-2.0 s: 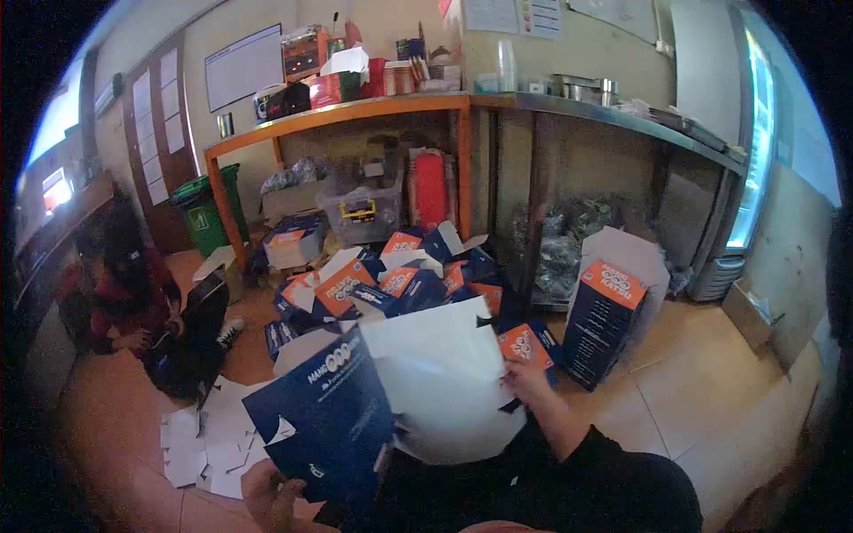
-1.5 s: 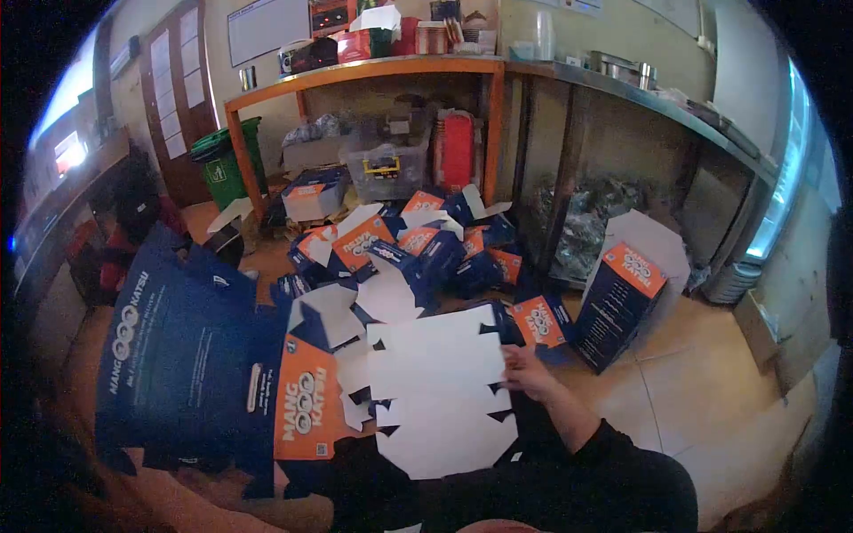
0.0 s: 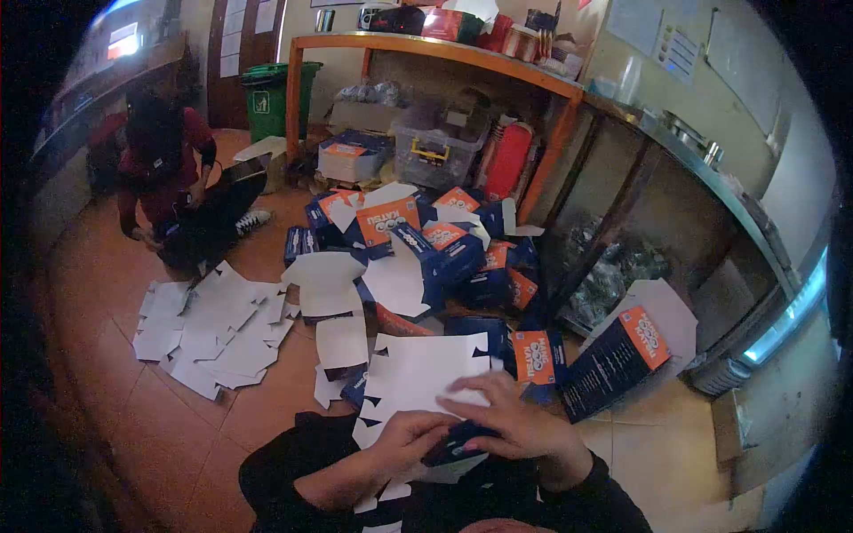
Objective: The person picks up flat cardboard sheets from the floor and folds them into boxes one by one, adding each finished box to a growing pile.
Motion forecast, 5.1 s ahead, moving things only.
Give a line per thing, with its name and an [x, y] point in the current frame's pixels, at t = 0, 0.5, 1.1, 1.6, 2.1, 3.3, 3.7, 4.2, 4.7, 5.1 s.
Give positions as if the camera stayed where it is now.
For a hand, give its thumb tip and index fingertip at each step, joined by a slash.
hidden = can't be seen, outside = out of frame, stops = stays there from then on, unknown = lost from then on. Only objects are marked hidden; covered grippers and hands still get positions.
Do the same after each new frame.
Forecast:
navy and orange cardboard box blank: [446, 446] [390, 399] [397, 404] [371, 379] [445, 412] [475, 392] [441, 364] [400, 374] [449, 304] [459, 288]
left hand: [443, 431]/[454, 421] [389, 407]/[384, 376] [418, 436]/[418, 403] [339, 364]/[332, 324] [429, 425]/[431, 399] [423, 404]/[432, 402] [393, 382]/[395, 360] [395, 384]/[388, 354] [405, 396]/[420, 369] [281, 314]/[278, 306]
right hand: [465, 447]/[444, 414] [411, 437]/[405, 384] [407, 437]/[399, 378] [449, 443]/[459, 389] [441, 410]/[463, 400] [452, 409]/[458, 392] [425, 443]/[421, 405] [417, 404]/[409, 377] [444, 341]/[464, 308] [456, 374]/[461, 336]

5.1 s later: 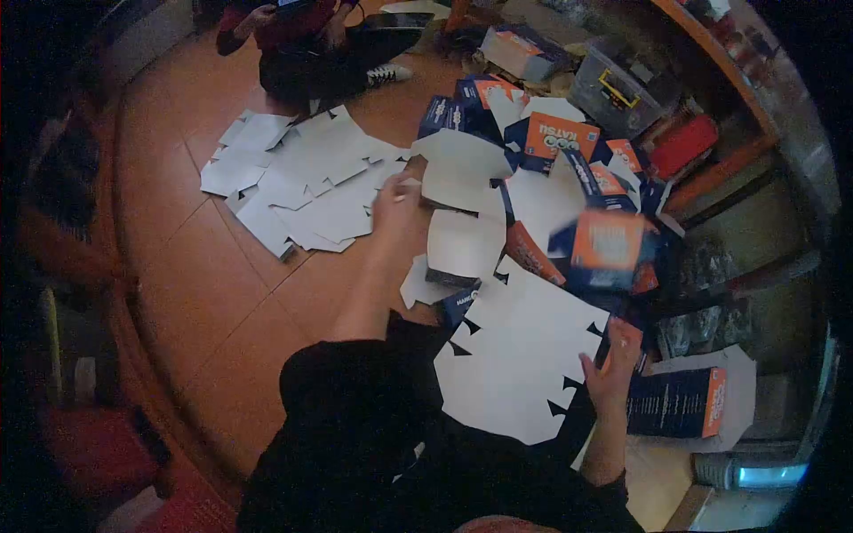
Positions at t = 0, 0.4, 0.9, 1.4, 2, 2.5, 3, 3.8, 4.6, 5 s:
navy and orange cardboard box blank: [317, 157] [317, 157] [327, 156] [373, 122] [624, 387] [608, 474] [556, 463] [540, 371] [539, 330] [561, 397]
left hand: [414, 193]/[412, 181] [353, 202]/[344, 192] [352, 194]/[343, 182] [362, 129]/[356, 122] [574, 396]/[577, 383] [576, 434]/[572, 432] [575, 432]/[580, 427] [557, 390]/[569, 350] [520, 292]/[524, 242] [570, 444]/[590, 426]
right hand: [587, 356]/[616, 322] [580, 388]/[591, 374] [580, 388]/[589, 378] [585, 389]/[595, 377] [617, 430]/[666, 386] [632, 487]/[662, 453] [584, 455]/[598, 433] [575, 419]/[591, 375] [555, 446]/[601, 418] [623, 420]/[635, 385]

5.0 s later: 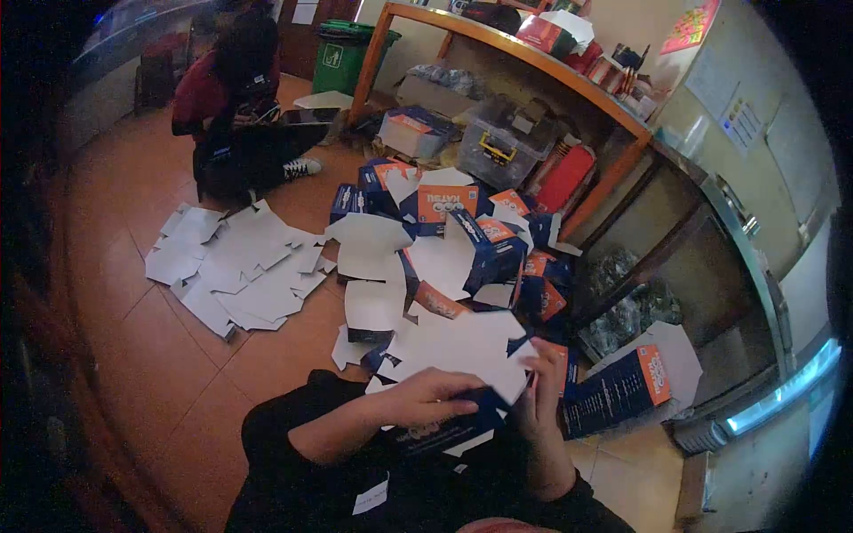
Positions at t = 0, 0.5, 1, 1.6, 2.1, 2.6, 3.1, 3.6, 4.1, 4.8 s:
navy and orange cardboard box blank: [460, 380] [468, 369] [475, 398] [487, 388] [484, 394] [445, 364] [515, 301] [470, 306] stops
left hand: [473, 406]/[489, 392] [492, 414]/[501, 372] [478, 396]/[486, 380] [477, 391]/[491, 383] [467, 390]/[487, 373] [461, 366]/[457, 336] [477, 379]/[495, 352] [322, 298]/[311, 291] [273, 291]/[268, 276] [278, 276]/[274, 258]
right hand: [519, 384]/[522, 358] [487, 404]/[484, 392] [512, 384]/[509, 362] [497, 399]/[512, 384] [489, 413]/[499, 388] [487, 403]/[484, 378] [516, 339]/[531, 308] [512, 394]/[523, 367] [507, 403]/[511, 395] [503, 402]/[507, 394]

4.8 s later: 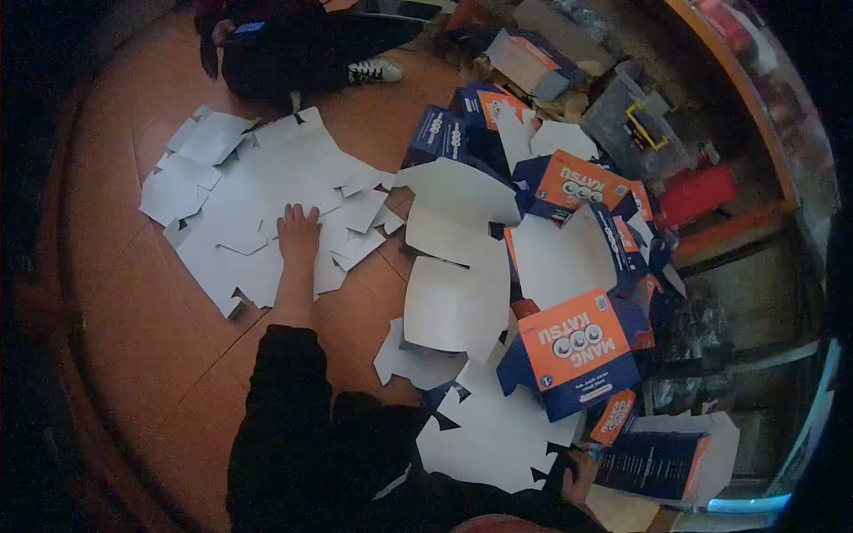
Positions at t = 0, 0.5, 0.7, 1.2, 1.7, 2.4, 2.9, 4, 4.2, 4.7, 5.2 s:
navy and orange cardboard box blank: [276, 180] [296, 195] [309, 195] [625, 353] outside outside outside [541, 512] [527, 464] [563, 529] [568, 521]
left hand: [315, 225]/[312, 200] [316, 246]/[314, 245] [330, 247]/[328, 243] [568, 492]/[545, 467] outside outside outside outside/[566, 511] outside/[565, 503] outside outside
right hand: [565, 469]/[571, 456] [568, 470]/[575, 457] [566, 473]/[574, 459] [571, 479]/[588, 463] outside outside outside outside outside outside outside

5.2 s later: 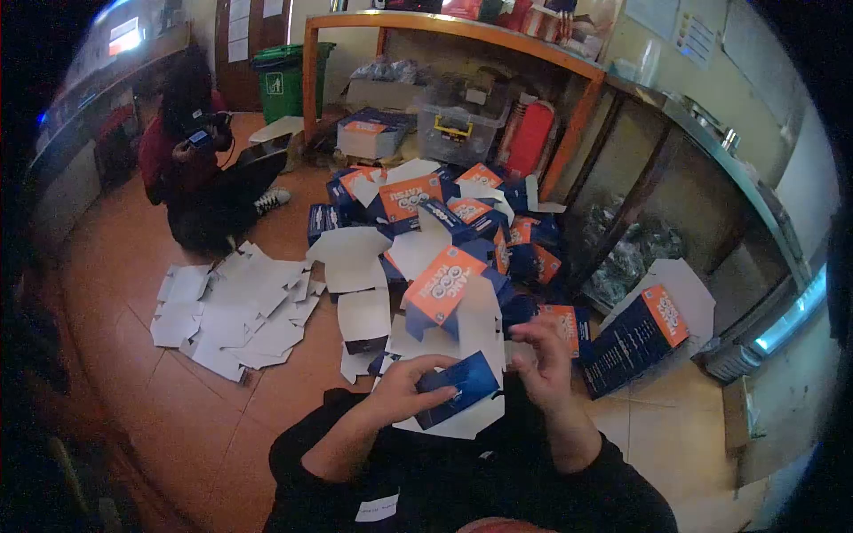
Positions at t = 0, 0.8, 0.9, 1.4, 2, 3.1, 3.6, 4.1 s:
navy and orange cardboard box blank: [460, 373] [463, 387] [465, 392] [430, 343] [408, 368] [489, 279] [410, 337] [410, 337]
navy and orange cardboard box blank: [247, 293] [247, 293] [247, 293] [247, 293] [247, 293] [247, 293] [247, 293] [253, 276]
left hand: [455, 393]/[457, 364] [456, 383]/[464, 377] [456, 389]/[467, 382] [422, 354]/[417, 328] [436, 375]/[429, 342] [322, 300]/[323, 290] [291, 327]/[284, 317] [277, 316]/[274, 305]
right hand: [503, 363]/[511, 335] [479, 395]/[476, 370] [477, 406]/[468, 379] [447, 406]/[443, 367] [440, 385]/[441, 337] [461, 394]/[448, 360] [444, 437]/[423, 443] [423, 404]/[403, 411]

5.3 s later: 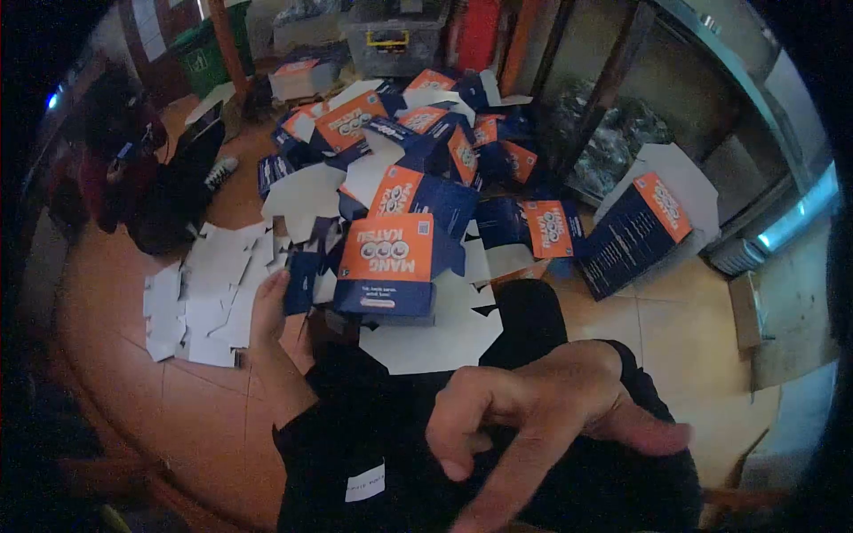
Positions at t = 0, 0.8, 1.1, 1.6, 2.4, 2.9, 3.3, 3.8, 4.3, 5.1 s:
navy and orange cardboard box blank: [304, 277] [188, 276] [245, 270] [220, 225] [214, 260] [211, 239] [426, 361] [412, 381] [329, 323] [279, 350]
navy and orange cardboard box blank: hidden hidden [246, 345] [273, 282] [197, 396] [244, 435] [244, 435] [244, 435] [244, 435] hidden
left hand: [282, 271]/[290, 267] [188, 304]/[178, 298] [283, 266]/[277, 247] [185, 302]/[169, 300] [259, 309]/[253, 293] [271, 319]/[259, 304] [433, 349]/[432, 334] [436, 343]/[449, 336] [280, 354]/[287, 315] [316, 219]/[311, 217]
right hand: [705, 426]/[453, 512] [648, 388]/[515, 402] [473, 362]/[457, 295] [482, 338]/[476, 277] [495, 336]/[481, 286] [500, 338]/[501, 263] [484, 375]/[479, 341] [463, 376]/[438, 354] [415, 419]/[355, 412] [257, 500]/[184, 483]

